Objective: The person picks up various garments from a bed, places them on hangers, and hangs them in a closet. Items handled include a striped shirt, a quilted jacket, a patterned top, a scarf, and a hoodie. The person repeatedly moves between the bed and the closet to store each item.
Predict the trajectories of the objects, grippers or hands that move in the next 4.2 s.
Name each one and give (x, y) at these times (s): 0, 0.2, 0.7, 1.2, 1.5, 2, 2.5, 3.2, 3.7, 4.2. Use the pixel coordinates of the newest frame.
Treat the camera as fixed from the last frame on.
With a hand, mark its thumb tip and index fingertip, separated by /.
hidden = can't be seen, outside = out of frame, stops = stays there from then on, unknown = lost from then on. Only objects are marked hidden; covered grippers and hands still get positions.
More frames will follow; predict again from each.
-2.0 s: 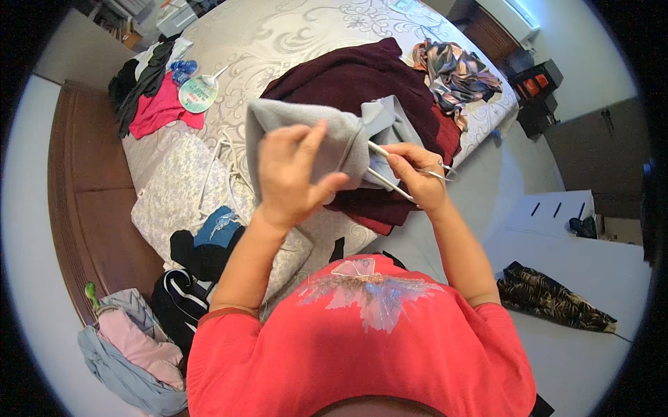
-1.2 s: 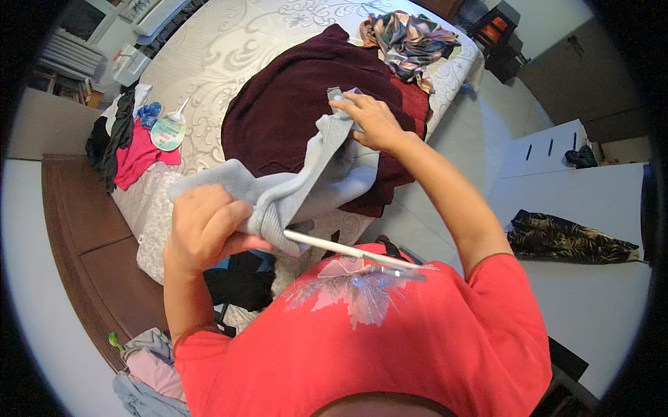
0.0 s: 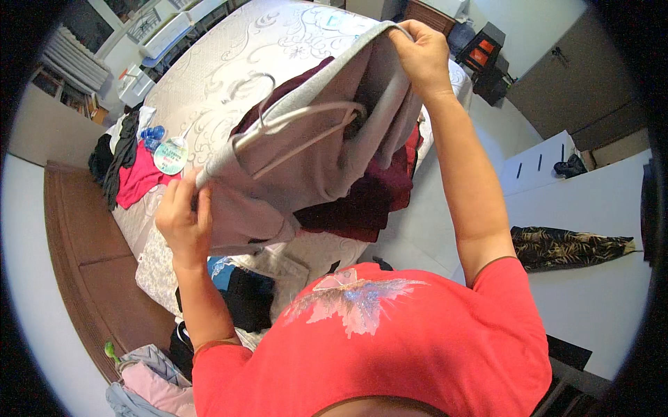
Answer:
light gray cardigan: (303, 167) (289, 153) (281, 154) (280, 186) (282, 161) (278, 159) (195, 108) (230, 178) (256, 179) (269, 209)
white hanger with metal hook: (277, 129) (235, 106) (228, 130) (234, 151) (219, 142) (214, 117) (58, 166) (123, 199) (134, 202) (244, 153)
left hand: (198, 185)/(193, 169) (172, 186)/(166, 171) (172, 214)/(166, 201) (170, 223)/(164, 212) (165, 224)/(160, 214) (167, 201)/(160, 196) (82, 228)/(91, 225) (124, 258)/(124, 251) (132, 252)/(131, 247) (177, 209)/(173, 202)
right hand: (388, 33)/(386, 32) (374, 33)/(375, 35) (375, 19)/(375, 23) (370, 40)/(374, 43) (373, 30)/(377, 38) (356, 57)/(357, 55) (385, 78)/(386, 60) (338, 111)/(330, 110) (409, 69)/(408, 50) (366, 136)/(364, 117)

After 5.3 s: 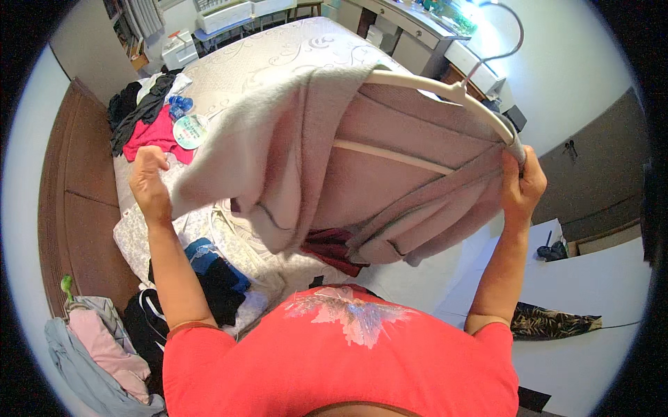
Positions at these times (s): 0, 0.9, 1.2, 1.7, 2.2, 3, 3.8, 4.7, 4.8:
light gray cardigan: (355, 172) (356, 178) (355, 180) (347, 174) (373, 166) (384, 151) (416, 166) (348, 266) (348, 266)
white hanger with metal hook: (451, 97) (390, 103) (382, 109) (390, 98) (429, 101) (424, 82) (436, 134) (352, 287) (354, 288)
left hand: (155, 149)/(165, 161) (264, 85)/(263, 77) (243, 84)/(240, 76) (249, 135)/(249, 127) (288, 156)/(282, 137) outside (352, 4)/outside (343, 286)/(327, 268) (346, 286)/(327, 267)
right hand: (504, 151)/(508, 152) (464, 150)/(473, 152) (460, 153)/(471, 156) (466, 145)/(477, 146) (493, 153)/(499, 149) (509, 75)/(516, 83) (528, 154)/(514, 131) (380, 315)/(391, 318) (381, 315)/(391, 317)

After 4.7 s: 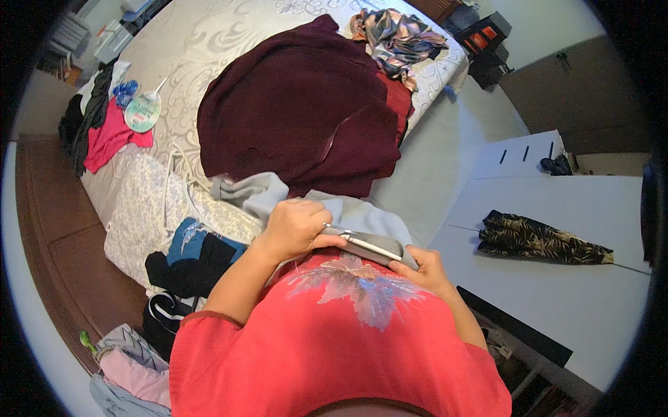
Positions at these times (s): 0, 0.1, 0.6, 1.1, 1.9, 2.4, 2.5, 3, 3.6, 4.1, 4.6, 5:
light gray cardigan: (342, 216) (342, 216) (349, 213) (459, 172) (488, 134) (504, 145) (502, 147) (479, 174) (437, 200) (378, 192) (350, 183) (345, 184)
white hanger with metal hook: (353, 240) (355, 241) (466, 241) (586, 249) (609, 178) (594, 194) (587, 187) (567, 206) (559, 246) (481, 171) (375, 147) (354, 152)
maroon fleece jacket: (301, 109) (301, 109) (301, 109) (289, 115) (288, 86) (293, 33) (296, 15) (302, 127) (290, 115) (297, 115) (280, 121) (276, 137)
left hand: (343, 245)/(319, 226) (346, 244)/(319, 226) (264, 160)/(266, 163) (248, 169)/(235, 179) outside unknown
right hand: (391, 265)/(403, 264) (392, 265)/(403, 263) (463, 249)/(480, 234) (581, 243)/(582, 235) (590, 218)/(586, 219) (577, 227)/(577, 224) (574, 225)/(574, 221) (555, 245)/(559, 241) (561, 259)/(568, 246) (498, 188)/(500, 181) (398, 166)/(398, 167) (378, 175)/(381, 174)

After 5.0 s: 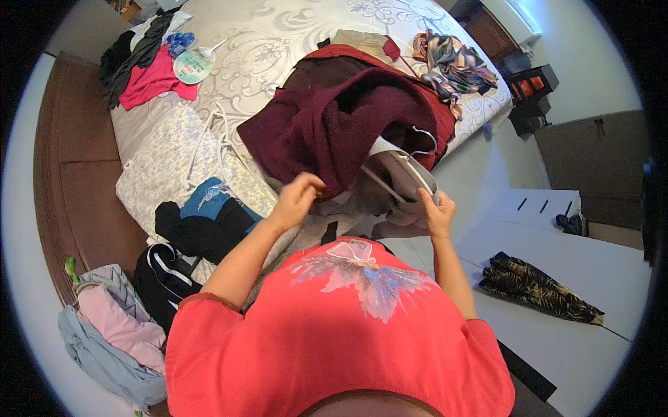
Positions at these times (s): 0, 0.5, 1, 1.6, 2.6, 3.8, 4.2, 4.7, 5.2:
light gray cardigan: (386, 190) (377, 187) (374, 185) (395, 192) (331, 6) (465, 103) (399, 169) (388, 187) (409, 177)
white hanger with metal hook: (404, 163) (399, 164) (392, 172) (370, 205) outside (481, 67) (426, 136) (411, 168) (424, 165)
maroon fleece jacket: (332, 125) (346, 118) (367, 117) (344, 134) (427, 13) (408, 131) (395, 148) (384, 161) (394, 150)
left hand: (314, 193)/(319, 182) (322, 131)/(321, 101) (328, 149)/(339, 126) (304, 180)/(316, 152) outside outside (373, 106)/(379, 84) (318, 108)/(327, 107) (359, 117)/(368, 105)
right hand: (420, 191)/(423, 191) (419, 191)/(420, 190) (411, 194)/(418, 198) (403, 163)/(414, 150) (479, 147)/(487, 135) (580, 117)/(566, 77) (451, 180)/(448, 169) (433, 233)/(425, 220) (436, 235)/(439, 207)

